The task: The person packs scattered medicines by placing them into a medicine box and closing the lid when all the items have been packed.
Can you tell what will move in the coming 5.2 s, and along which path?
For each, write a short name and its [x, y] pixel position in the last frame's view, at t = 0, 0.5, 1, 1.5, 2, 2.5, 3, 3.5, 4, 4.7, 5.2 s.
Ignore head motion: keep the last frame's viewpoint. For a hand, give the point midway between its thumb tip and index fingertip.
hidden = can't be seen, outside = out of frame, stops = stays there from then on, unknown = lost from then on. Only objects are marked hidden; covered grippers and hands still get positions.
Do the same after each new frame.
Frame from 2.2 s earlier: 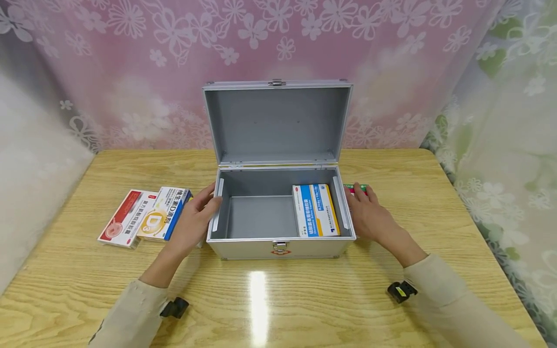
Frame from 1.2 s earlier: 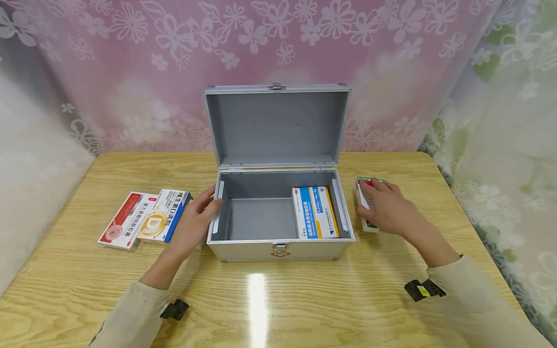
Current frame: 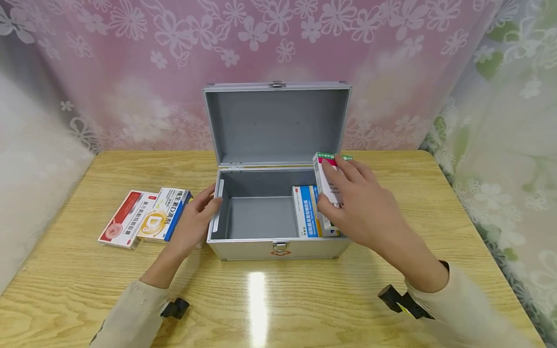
green, magenta and white medicine carton: [334, 193] [302, 203] [284, 208] [277, 208] [273, 212] [273, 217] [273, 218] [280, 218] stops
right hand: [328, 179] [297, 190] [279, 195] [269, 196] [263, 202] [263, 212] [258, 219] [268, 221] [268, 216] [283, 197] [319, 192]

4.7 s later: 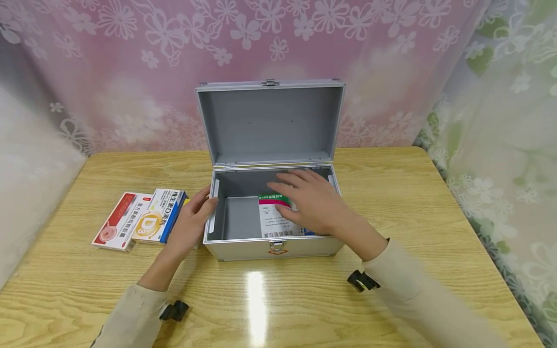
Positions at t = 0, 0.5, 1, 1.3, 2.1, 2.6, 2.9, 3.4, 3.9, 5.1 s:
right hand: [279, 196] [315, 190] [338, 190] stops

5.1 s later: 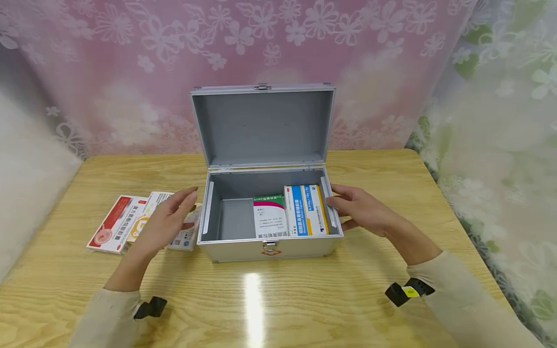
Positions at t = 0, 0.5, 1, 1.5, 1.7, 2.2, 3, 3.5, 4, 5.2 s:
yellow and white medicine carton: [185, 230] [186, 226] [186, 226] [185, 227] [185, 227] [184, 226] [174, 206] [197, 192] [253, 206] [260, 217]
left hand: [206, 194] [203, 217] [205, 220] [205, 219] [206, 218] [206, 216] [191, 194] [214, 179] [269, 192] [272, 210]

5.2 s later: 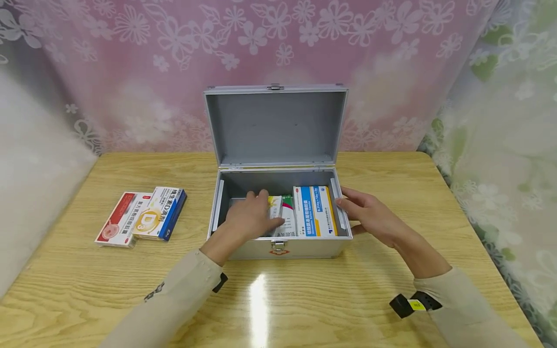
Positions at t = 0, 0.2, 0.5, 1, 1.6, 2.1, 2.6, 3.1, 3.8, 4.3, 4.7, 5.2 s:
left hand: [281, 210] [279, 212] [283, 215] [288, 210] [281, 183] [233, 162] [184, 178] [179, 195] [184, 199] stops

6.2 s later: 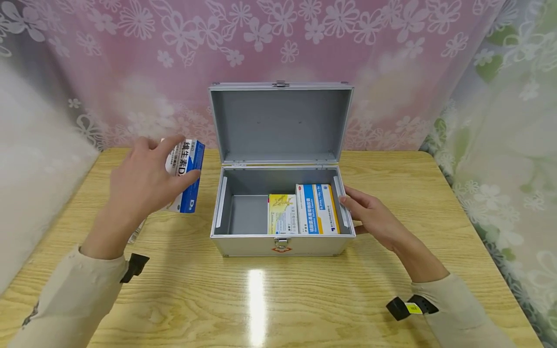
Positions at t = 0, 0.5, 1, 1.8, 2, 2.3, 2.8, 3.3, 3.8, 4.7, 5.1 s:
blue and white vitamin D carton: [176, 176] [214, 176] [250, 189] [254, 204] [253, 206] [250, 208] [249, 213] stops
left hand: [198, 155] [237, 157] [270, 170] [274, 189] [272, 191] [270, 193] [266, 204] [266, 211] [266, 212] [276, 197] [264, 173]

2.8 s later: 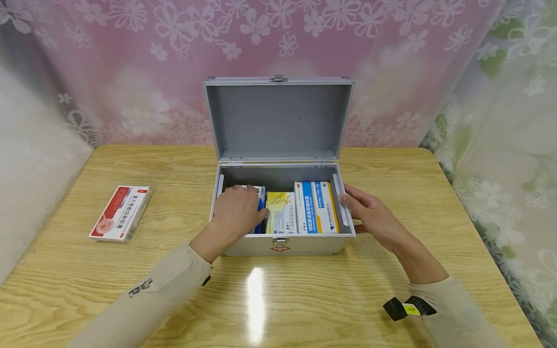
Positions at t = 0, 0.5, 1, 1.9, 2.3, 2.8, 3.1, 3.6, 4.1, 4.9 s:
left hand: [264, 202] [264, 210] [264, 211] [274, 195] [262, 172] [185, 155] [159, 168] [153, 189] [153, 197] [154, 196]

